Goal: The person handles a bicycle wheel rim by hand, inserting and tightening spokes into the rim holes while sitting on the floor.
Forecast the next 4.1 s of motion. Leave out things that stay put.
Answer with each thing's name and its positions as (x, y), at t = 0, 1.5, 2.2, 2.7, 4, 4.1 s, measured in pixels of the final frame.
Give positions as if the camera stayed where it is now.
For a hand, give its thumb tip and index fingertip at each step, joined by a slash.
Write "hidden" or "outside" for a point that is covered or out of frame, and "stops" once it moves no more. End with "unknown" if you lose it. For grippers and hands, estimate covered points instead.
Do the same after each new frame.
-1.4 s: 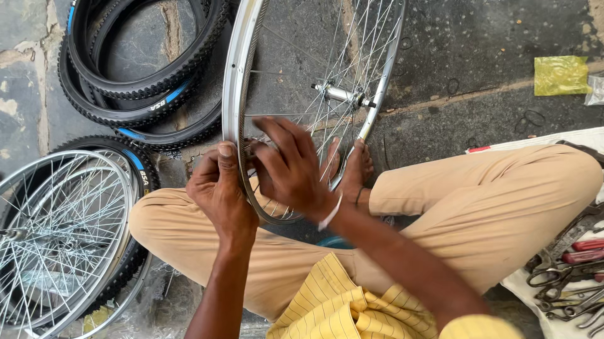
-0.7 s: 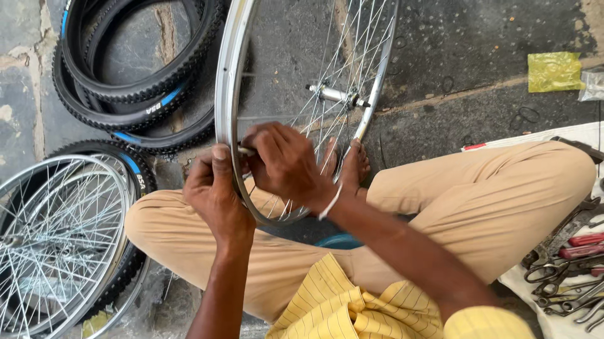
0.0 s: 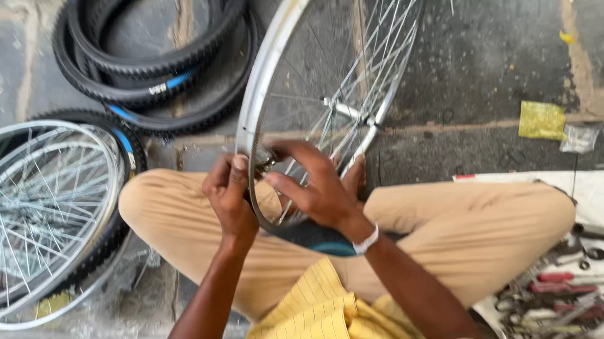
small round metal spoke wrench: (263, 161) (269, 157) (285, 163) (248, 157) (260, 157) (255, 152)
left hand: (238, 154)/(250, 167) (250, 156)/(260, 147) (246, 130)/(255, 156) (224, 157)/(234, 165) (237, 152)/(240, 145) (231, 150)/(240, 144)
right hand: (275, 180)/(273, 149) (265, 176)/(274, 163) (279, 169)/(282, 159) (258, 171)/(245, 146) (256, 162)/(258, 138) (262, 175)/(262, 138)

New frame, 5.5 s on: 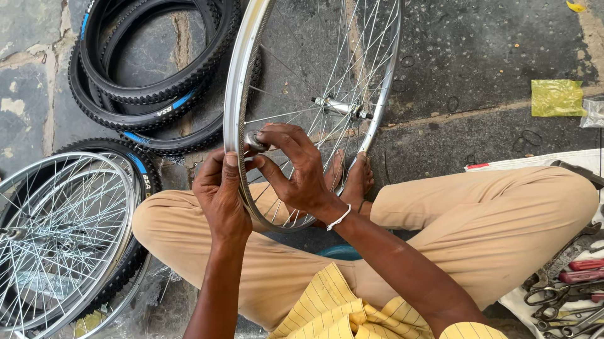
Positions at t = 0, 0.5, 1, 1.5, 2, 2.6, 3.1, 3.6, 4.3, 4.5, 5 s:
small round metal spoke wrench: (256, 142) (267, 143) (247, 149) (251, 152) (252, 151) (243, 152) (255, 150) (252, 156) (265, 142) (251, 152) (253, 154)
right hand: (258, 162)/(263, 139) (257, 160)/(274, 129) (259, 176)/(244, 133) (252, 174)/(258, 152) (253, 152)/(256, 137) (248, 171)/(257, 161) (250, 169)/(258, 154) (255, 171)/(240, 142) (265, 159)/(262, 131) (254, 170)/(240, 133) (257, 159)/(262, 145)

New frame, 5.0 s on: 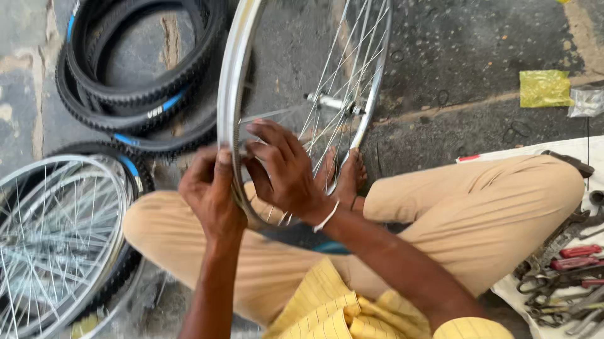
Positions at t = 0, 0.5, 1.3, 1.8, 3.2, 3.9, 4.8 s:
silver spoked bicycle wheel: (323, 100) (318, 107) stops
small round metal spoke wrench: (244, 153) (275, 129) (258, 160) (254, 157) (252, 151) (252, 151) (251, 160)
left hand: (226, 150)/(233, 147) (224, 144)/(239, 167) (233, 167)/(242, 159) (235, 159)/(244, 157) (225, 150)/(234, 146) (227, 149)/(244, 150) (210, 126)/(226, 150)
right hand: (249, 158)/(254, 144) (272, 144)/(277, 121) (255, 164)/(259, 146) (253, 165)/(259, 155) (268, 167)/(254, 139) (260, 169)/(253, 137) (253, 173)/(254, 156)

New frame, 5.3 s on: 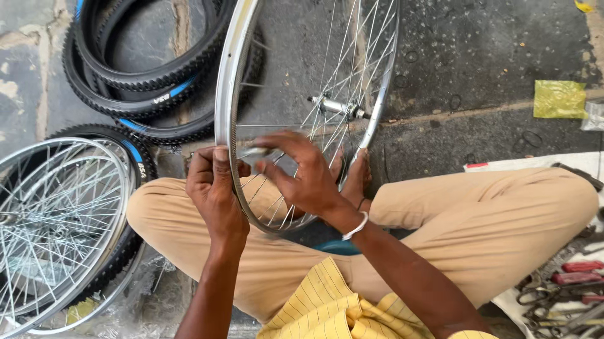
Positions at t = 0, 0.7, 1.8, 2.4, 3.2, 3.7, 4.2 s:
small round metal spoke wrench: (253, 153) (250, 151) (250, 147) (285, 153) (264, 163) (257, 156) (259, 149)
left hand: (217, 151)/(229, 159) (229, 154)/(236, 149) (226, 148)/(235, 138) (231, 148)/(248, 163) (238, 157)/(247, 159) (235, 159)/(242, 149) (238, 148)/(246, 144)
right hand: (254, 167)/(254, 141) (256, 165)/(256, 147) (249, 150)/(257, 136) (280, 162)/(281, 139) (260, 175)/(259, 138) (268, 173)/(268, 157) (257, 160)/(266, 146)

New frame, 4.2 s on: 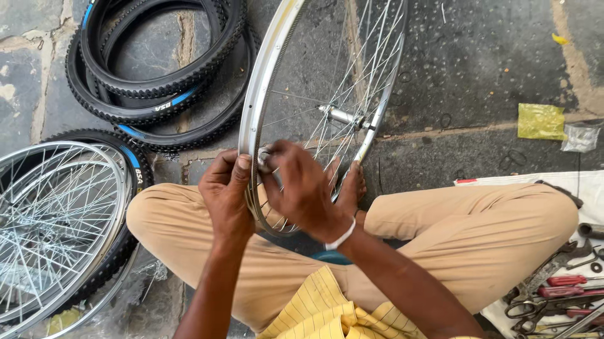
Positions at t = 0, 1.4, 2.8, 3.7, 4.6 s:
small round metal spoke wrench: (265, 158) (251, 164) (258, 156) (261, 153) (259, 151)
left hand: (244, 157)/(251, 154) (227, 163)/(233, 167) (236, 156)/(252, 161) (241, 154)/(249, 153) (238, 152)/(248, 160)
right hand: (262, 169)/(272, 156) (253, 177)/(250, 150) (260, 170)/(264, 145) (262, 163)/(269, 144) (263, 165)/(264, 147)

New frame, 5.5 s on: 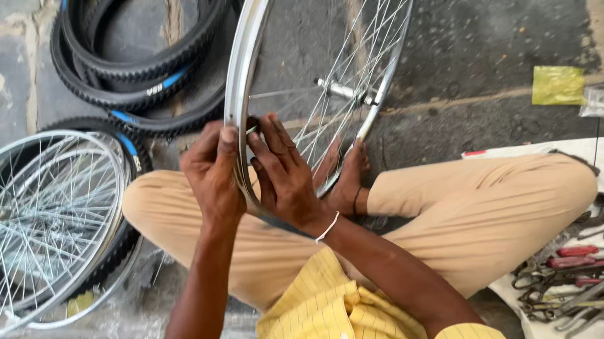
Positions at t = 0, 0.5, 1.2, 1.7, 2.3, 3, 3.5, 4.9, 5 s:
silver spoked bicycle wheel: (334, 88) (330, 85) (318, 96) (324, 87) (327, 87) (326, 88) (323, 89) (329, 87) (326, 84)
small round metal spoke wrench: (252, 129) (248, 131) (257, 140) (261, 138) (260, 131) (261, 123) (255, 129) (261, 127) (254, 129)
left hand: (231, 132)/(242, 135) (222, 134)/(226, 131) (223, 147)/(235, 151) (232, 136)/(239, 127) (237, 126)/(247, 131) (228, 122)/(245, 132) (227, 128)/(243, 137) (233, 126)/(249, 129) (230, 122)/(246, 126)
right hand: (259, 159)/(257, 136) (245, 130)/(253, 123) (271, 158)/(262, 131) (255, 132)/(261, 117) (256, 134)/(270, 123) (261, 136)/(270, 118) (257, 152)/(249, 130) (259, 122)/(261, 115) (260, 129)/(263, 120)

